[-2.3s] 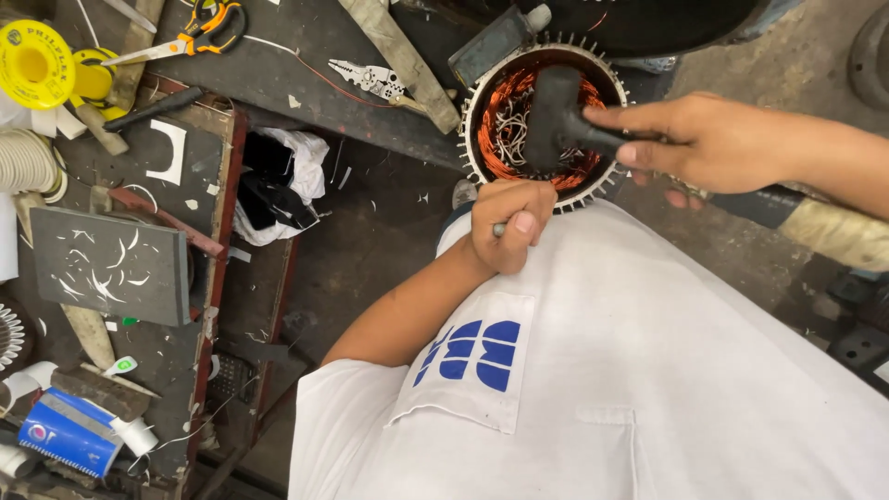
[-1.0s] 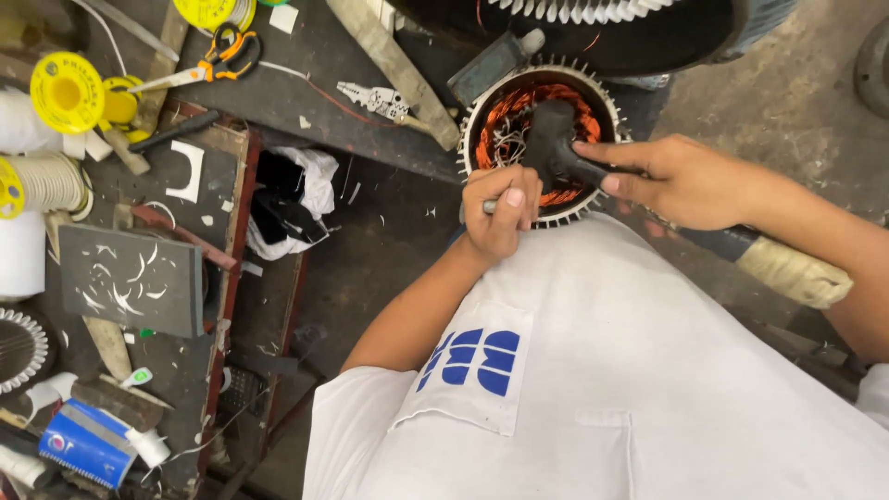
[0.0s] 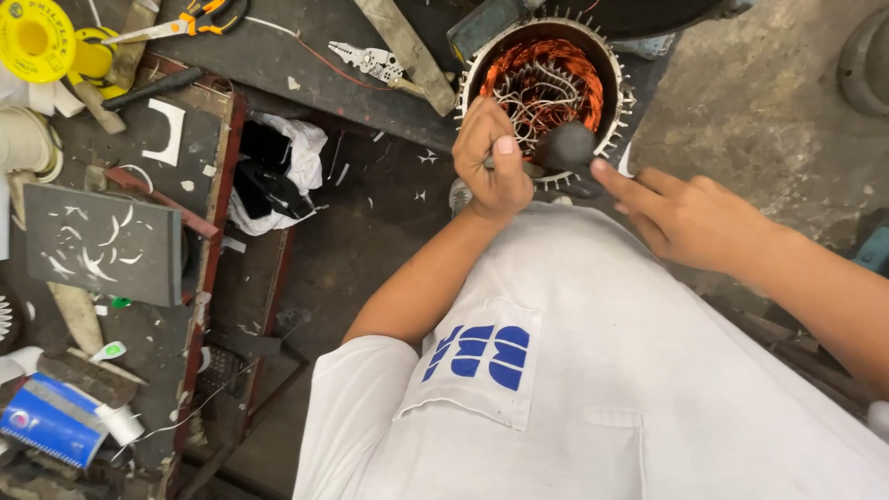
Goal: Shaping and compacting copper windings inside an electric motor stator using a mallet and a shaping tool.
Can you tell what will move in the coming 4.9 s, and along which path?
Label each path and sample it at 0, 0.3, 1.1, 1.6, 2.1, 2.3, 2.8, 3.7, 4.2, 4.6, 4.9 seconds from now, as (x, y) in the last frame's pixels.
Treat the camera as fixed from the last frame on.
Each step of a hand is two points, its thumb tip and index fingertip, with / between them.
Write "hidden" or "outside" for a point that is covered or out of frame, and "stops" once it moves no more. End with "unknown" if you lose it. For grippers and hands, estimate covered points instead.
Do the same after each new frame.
black rubber mallet with taped handle: (572, 150) (579, 116) (583, 106) (662, 105) (598, 101) (592, 92) (600, 78) (554, 117) (545, 142) (541, 180) (552, 170)
flat grey shaping stick: (495, 162) (497, 164) (483, 165) (490, 141) (516, 168) (488, 127) (487, 139) (473, 193) (474, 179) (471, 151) (465, 152)
left hand: (503, 136)/(505, 158) (513, 138)/(512, 159) (487, 139)/(492, 160) (508, 104)/(500, 140) (538, 136)/(534, 164) (514, 92)/(513, 132) (523, 120)/(505, 152) (497, 174)/(495, 196) (497, 154)/(493, 181) (449, 124)/(461, 150) (443, 118)/(453, 144)
right hand: (628, 212)/(596, 167) (625, 155)/(590, 107) (630, 167)/(611, 115) (685, 179)/(692, 123) (641, 170)/(628, 119) (640, 155)/(623, 104) (646, 144)/(631, 90) (607, 150)/(567, 112) (613, 192)/(582, 148) (638, 196)/(575, 184) (630, 192)/(592, 177)

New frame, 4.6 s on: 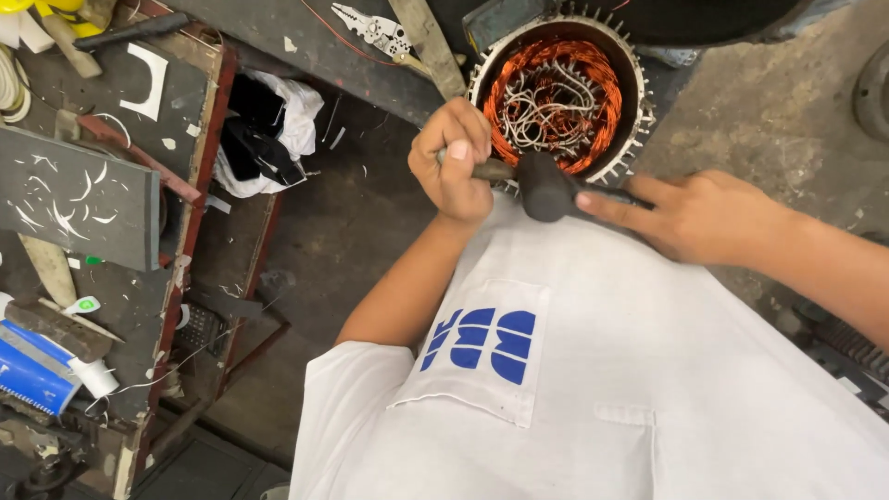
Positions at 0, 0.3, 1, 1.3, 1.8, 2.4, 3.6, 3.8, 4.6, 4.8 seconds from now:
black rubber mallet with taped handle: (550, 189) (563, 184) (536, 155) (541, 152) (753, 146) (670, 145) (693, 87) (692, 84) (663, 176) (719, 169)
flat grey shaping stick: (483, 168) (477, 169) (461, 158) (462, 169) (383, 92) (410, 75) (447, 83) (441, 62) outside outside
left hand: (463, 139)/(472, 163) (457, 133)/(465, 157) (469, 120)/(465, 140) (453, 126)/(462, 146) (295, 44)/(334, 53) (410, 54)/(377, 36) (466, 75)/(469, 48) (455, 46)/(469, 42) outside outside
right hand: (647, 219)/(585, 200) (640, 217)/(604, 200) (608, 206)/(572, 173) (604, 203)/(578, 176) (718, 207)/(766, 166) (653, 199)/(678, 166) (662, 123)/(656, 113) (658, 115)/(645, 99) (616, 192)/(631, 162) (665, 180)/(656, 187)

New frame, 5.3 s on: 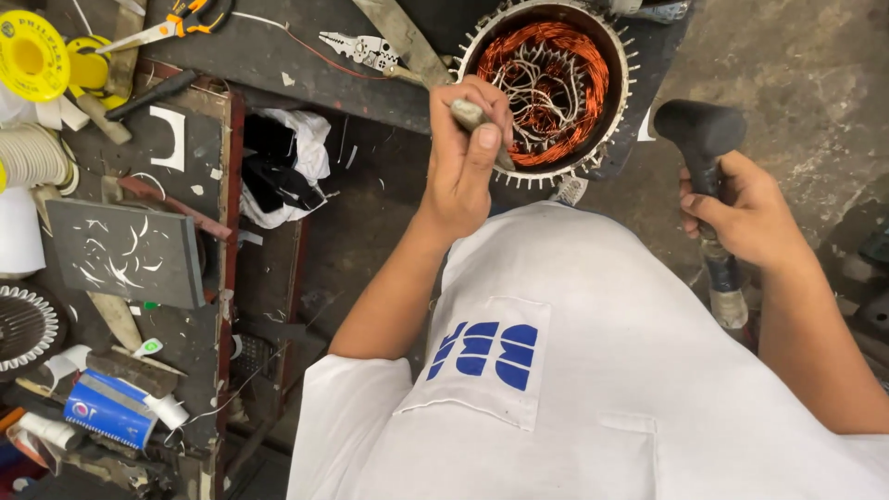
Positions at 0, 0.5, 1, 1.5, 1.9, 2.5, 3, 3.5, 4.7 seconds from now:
black rubber mallet with taped handle: (702, 142) (698, 132) (546, 201) (660, 53) (567, 42) (549, 101) (552, 33) (565, 130) (564, 80)
flat grey shaping stick: (479, 128) (499, 166) (506, 163) (513, 159) (510, 179) (508, 179) (508, 177) stops
left hand: (489, 126)/(489, 120) (521, 173)/(517, 161) (527, 166)/(525, 156) (513, 179)/(523, 138) (510, 188)/(519, 165) (508, 186)/(518, 164) (509, 188)/(519, 159) (498, 185)/(510, 160) (510, 192)/(509, 164)
right hand: (688, 199)/(686, 179) (710, 188)/(715, 183) (622, 232)/(561, 147) (685, 135)/(678, 81) (621, 90)/outside (602, 119)/(562, 81) (610, 126)/(562, 72) (627, 188)/(584, 133) (619, 117)/(595, 64)

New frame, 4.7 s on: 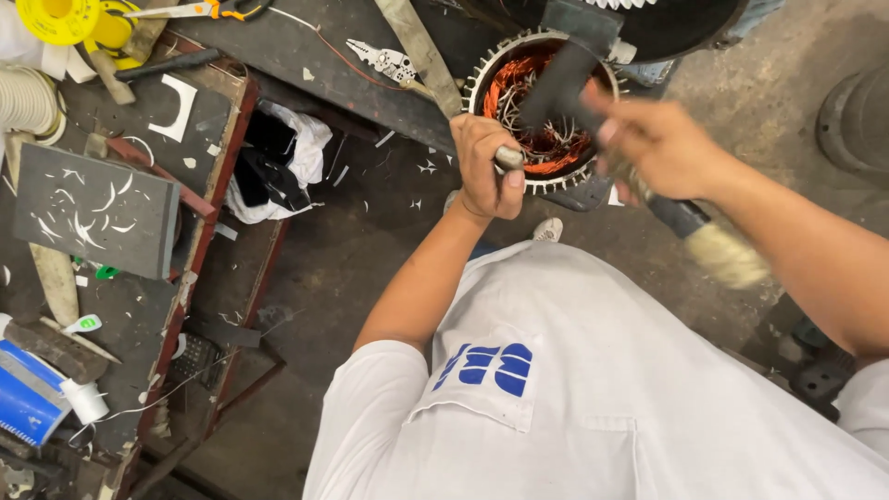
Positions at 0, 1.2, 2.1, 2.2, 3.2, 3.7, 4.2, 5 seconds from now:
black rubber mallet with taped handle: (569, 94) (608, 98) (562, 116) (553, 98) (670, 125) (589, 108) (569, 91) (564, 169)
flat grey shaping stick: (510, 158) (527, 198) (531, 200) (528, 197) (476, 124) (518, 181) (525, 188) (508, 166)
left hand: (516, 172)/(516, 152) (558, 187)/(552, 183) (563, 185)/(554, 182) (559, 186)/(553, 184) (502, 127)/(506, 135) (544, 174)/(538, 173) (549, 181)/(541, 179) (530, 165)/(529, 160)
right hand: (613, 130)/(596, 86) (659, 146)/(633, 100) (604, 130)/(567, 107) (604, 132)/(570, 102) (689, 179)/(699, 143) (635, 160)/(616, 118) (620, 133)/(591, 92) (624, 208)/(595, 182)

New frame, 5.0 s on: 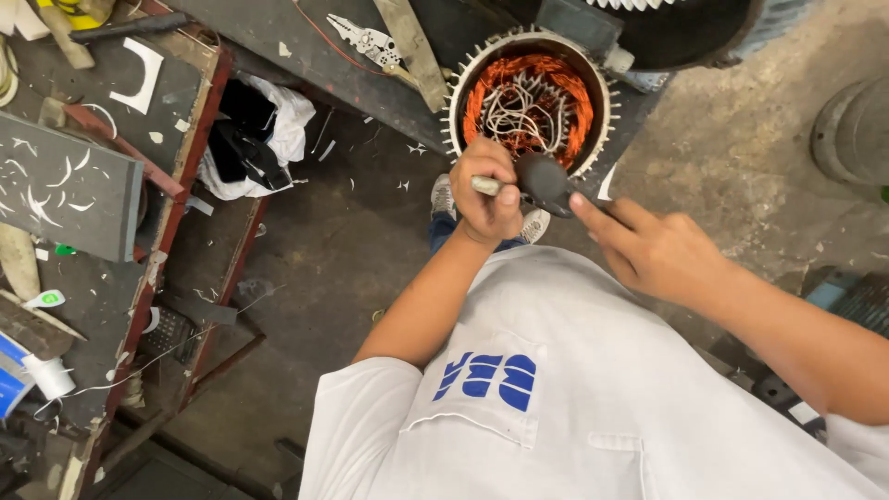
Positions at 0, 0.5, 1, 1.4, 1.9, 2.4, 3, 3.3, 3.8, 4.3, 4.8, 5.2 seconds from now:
black rubber mallet with taped handle: (549, 186) (649, 121) (665, 115) (614, 199) (699, 207) (667, 169) (551, 129) (541, 123) (523, 92) (528, 109) (540, 73) (526, 115)
flat grey shaping stick: (488, 186) (383, 175) (415, 106) (425, 20) (430, 42) (464, 96) (464, 184) (461, 182) (465, 177) (462, 171) (466, 165) (461, 163)
finned motor stator with copper windings: (531, 114) (531, 114) (530, 111) (514, 106) (521, 103) stops
left hand: (510, 189)/(510, 181) (385, 128)/(386, 138) (432, 97)/(437, 97) (447, 26)/(452, 28) (430, 40)/(443, 42) (485, 99)/(478, 98) (485, 191)/(477, 170) (482, 188)/(475, 167) (482, 180)/(477, 161) stops
right hand: (606, 232)/(579, 204) (635, 172)/(641, 161) (609, 139)/(619, 101) (561, 192)/(574, 179) (636, 221)/(648, 215) (645, 232)/(651, 218) (580, 155)/(568, 136) (564, 147)/(556, 110) (576, 135)/(545, 85) (582, 113)/(547, 85) (583, 116)/(561, 70) (583, 146)/(542, 111)

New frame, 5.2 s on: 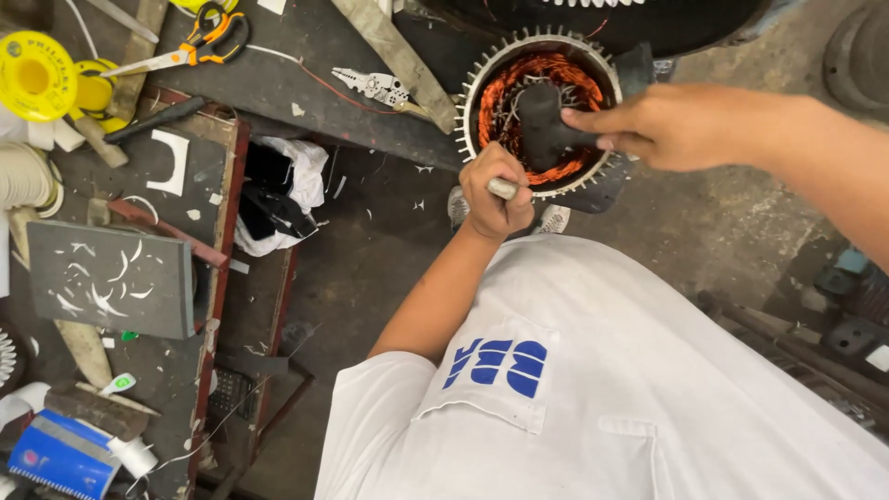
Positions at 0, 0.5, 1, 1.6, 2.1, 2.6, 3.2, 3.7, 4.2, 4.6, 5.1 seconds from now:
black rubber mallet with taped handle: (550, 125) (556, 81) (557, 131) (552, 123) (624, 96) (558, 139) (593, 76) (573, 47) (571, 114) (593, 129) (706, 110)
flat grey shaping stick: (503, 187) (501, 190) (502, 186) (497, 187) (525, 201) (515, 213) (523, 172) (568, 200) (576, 198) (576, 190) (402, 190)
left hand: (526, 195)/(516, 178) (525, 195)/(516, 178) (526, 189)/(515, 174) (523, 186)/(514, 173) (549, 203)/(540, 192) (540, 210)/(531, 202) (548, 179)/(547, 171) (596, 191)/(583, 183) (609, 186)/(590, 178) (601, 183)/(588, 175) (424, 174)/(422, 180)
right hand: (615, 144)/(565, 118) (606, 140)/(568, 96) (619, 159)/(571, 119) (649, 132)/(579, 115) (677, 146)/(649, 101) (625, 167)/(571, 132) (652, 120)/(610, 73) (634, 98)/(587, 53) (639, 135)/(582, 106) (683, 170)/(624, 134) (697, 152)/(727, 138)

